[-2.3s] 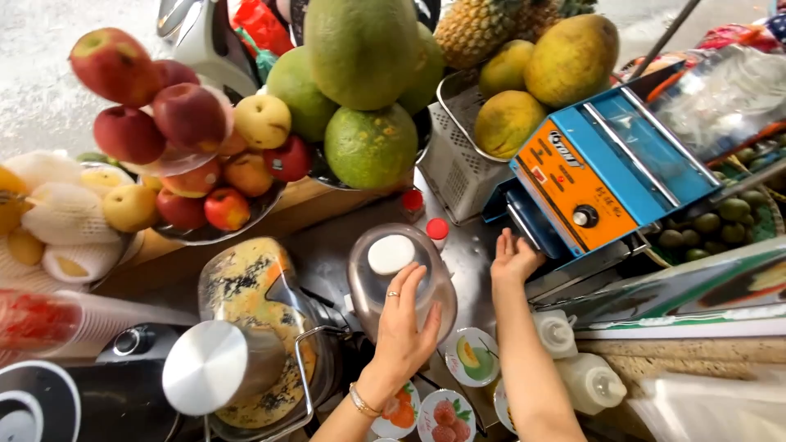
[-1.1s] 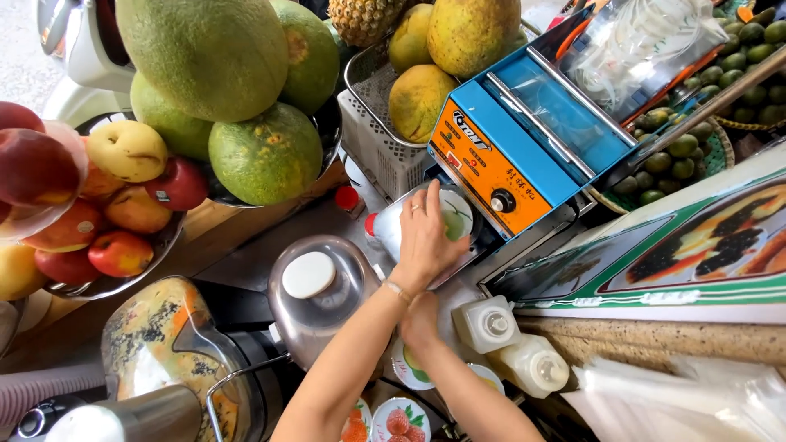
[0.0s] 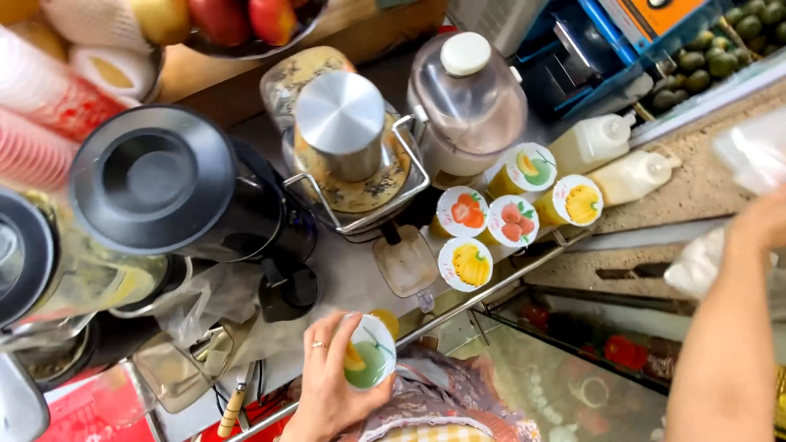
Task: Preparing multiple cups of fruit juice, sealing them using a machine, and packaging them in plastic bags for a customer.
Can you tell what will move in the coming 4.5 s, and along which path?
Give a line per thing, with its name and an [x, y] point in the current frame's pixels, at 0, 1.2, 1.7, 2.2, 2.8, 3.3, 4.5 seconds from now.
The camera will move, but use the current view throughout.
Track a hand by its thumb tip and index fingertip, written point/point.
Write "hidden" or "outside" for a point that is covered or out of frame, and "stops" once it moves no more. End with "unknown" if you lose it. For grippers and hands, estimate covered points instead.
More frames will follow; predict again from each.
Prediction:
juice cup with melon lid: [366, 350] [339, 307] [330, 302] [330, 302] [330, 302] [330, 302] [345, 318]
clear plastic bag: hidden [761, 214] [660, 254] [440, 261] [342, 344] [305, 372] [323, 342]
left hand: [387, 370]/[357, 314] [362, 322]/[329, 287] [400, 315]/[376, 267] [444, 312]/[443, 297] [322, 380]/[334, 403] [295, 418]/[296, 406] [328, 352]/[315, 306]
right hand: [783, 178]/[771, 189] [734, 245]/[739, 255] [599, 338]/[600, 342] [542, 287]/[547, 268] [376, 335]/[376, 335] [366, 334]/[365, 327] [359, 322]/[364, 321]

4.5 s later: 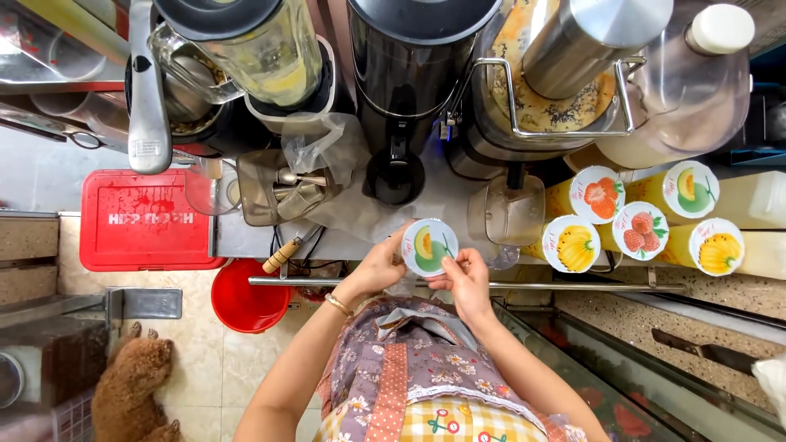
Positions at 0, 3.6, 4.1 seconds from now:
juice cup with melon lid: [429, 247] [448, 187] [448, 187]
clear plastic bag: [411, 255] [442, 192] [442, 192]
left hand: [408, 267]/[418, 220] outside [263, 183]/[270, 171]
right hand: [448, 258]/[452, 260] [478, 153]/[490, 146] [283, 244]/[284, 188]

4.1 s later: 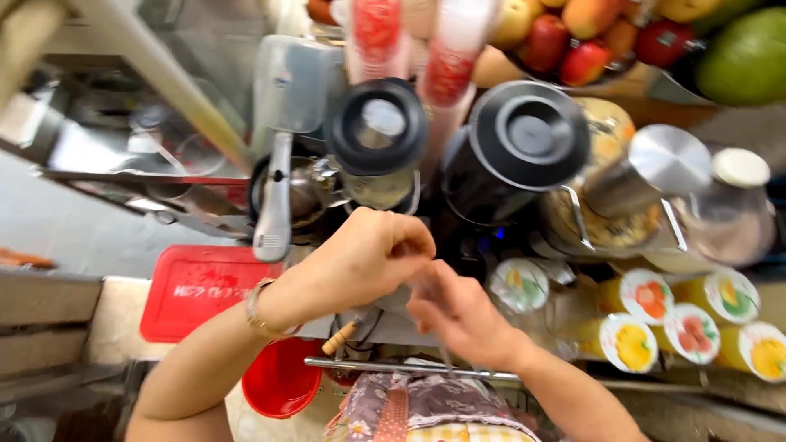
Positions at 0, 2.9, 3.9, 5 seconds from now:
bunch of wrapped straws: [442, 338] hidden hidden outside
yellow plastic bag: hidden outside outside [521, 354]
yellow plastic bag: hidden outside outside [670, 418]
left hand: [423, 268]/[426, 258] [465, 280]/[461, 254] [628, 396]/[619, 388] [519, 354]/[512, 356]
right hand: [415, 317]/[416, 269] outside outside outside

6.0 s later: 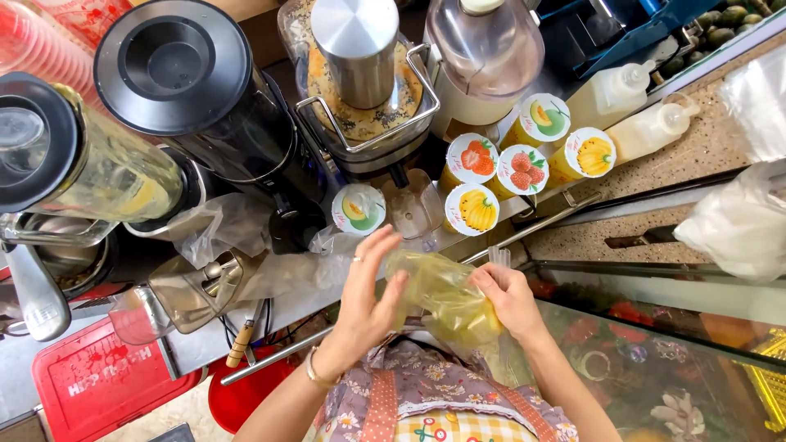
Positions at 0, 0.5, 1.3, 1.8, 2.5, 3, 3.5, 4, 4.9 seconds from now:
juice cup with banana lid: [472, 209] [471, 211] [484, 304] [350, 277] [339, 255] [330, 258] stops
bunch of wrapped straws: [501, 276] [510, 266] [559, 287] [468, 262] [375, 236] [430, 246] [490, 247] [519, 274] [478, 222]
yellow plastic bag: [442, 295] [396, 292] [407, 263] [334, 287] [311, 274] stops
yellow plastic bag: [504, 350] [482, 273] [555, 381] [391, 318] [375, 281] [396, 270] [434, 269] [457, 272] [439, 270]
left hand: [405, 277]/[406, 249] [366, 308]/[357, 304] [387, 287]/[390, 241] [321, 312]/[319, 258] [288, 305]/[280, 251] [290, 308]/[250, 256] [394, 247]/[389, 215] [434, 261]/[436, 242] [413, 294]/[412, 289]
right hand: [476, 275]/[470, 284] [486, 227]/[482, 227] [536, 317]/[516, 306] [368, 284]/[360, 282] [365, 247]/[367, 247] [396, 210]/[390, 219] [457, 261]/[453, 262] [488, 271]/[483, 271] [470, 176]/[469, 177]

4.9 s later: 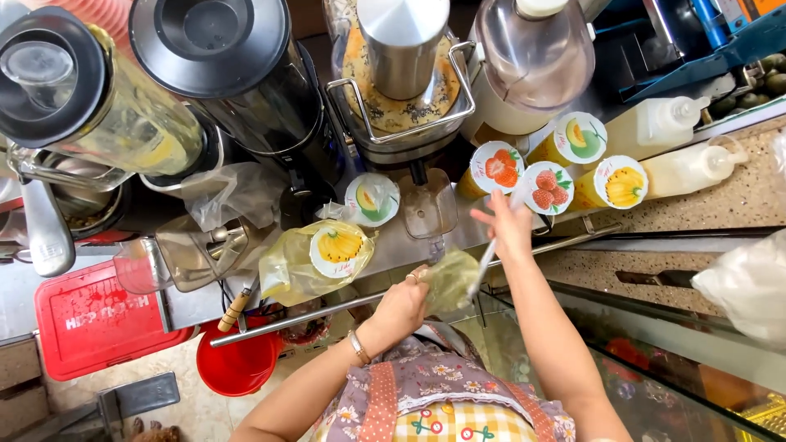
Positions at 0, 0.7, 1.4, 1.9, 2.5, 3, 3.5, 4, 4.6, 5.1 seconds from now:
juice cup with strawberry lid: [495, 168] [561, 247] [540, 262] [523, 191] [549, 172] stops
bunch of wrapped straws: [497, 239] [615, 312] [572, 307] [568, 231] outside outside outside outside outside outside
yellow plastic bag: [451, 282] [479, 280] [523, 247] [532, 198] [549, 170] stops
left hand: [420, 301]/[420, 297] [439, 301]/[446, 290] [513, 259]/[519, 236] [491, 189]/[498, 175] [503, 184]/[507, 137] [467, 226]/[481, 191] [706, 219]/[755, 173] outside outside outside
right hand: [498, 192]/[496, 192] [597, 276]/[601, 275] [545, 283]/[543, 289] [559, 189]/[554, 199] outside outside outside outside outside outside

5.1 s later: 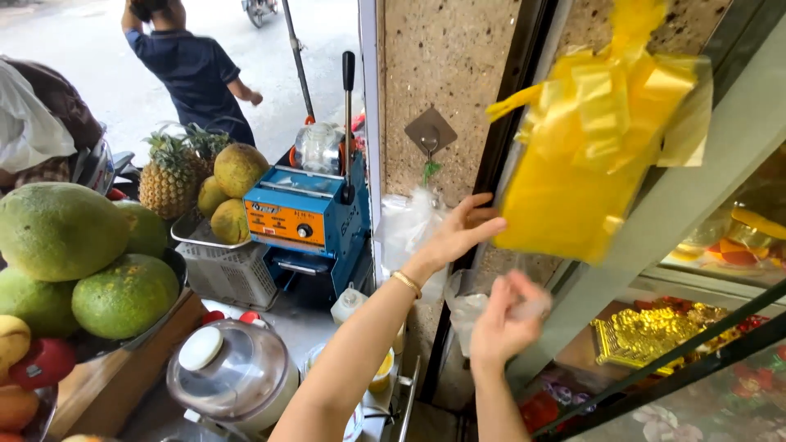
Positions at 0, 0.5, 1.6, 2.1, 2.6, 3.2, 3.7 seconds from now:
juice cup with lychee lid: outside outside outside outside outside [307, 423] outside
bunch of wrapped straws: [522, 301] [504, 284] hidden outside outside [392, 426] outside
yellow plastic bag: hidden [521, 207] outside outside outside outside [334, 430]
bundle of yellow plastic bags: [596, 147] [571, 145] [460, 248] hidden hidden hidden hidden
left hand: [491, 212]/[491, 195] [484, 227]/[486, 220] outside outside outside outside outside/[330, 414]
right hand: [501, 285]/[516, 282] [497, 255]/[489, 248] [435, 382]/[434, 393] outside outside [363, 396]/[365, 397] [382, 430]/[389, 430]

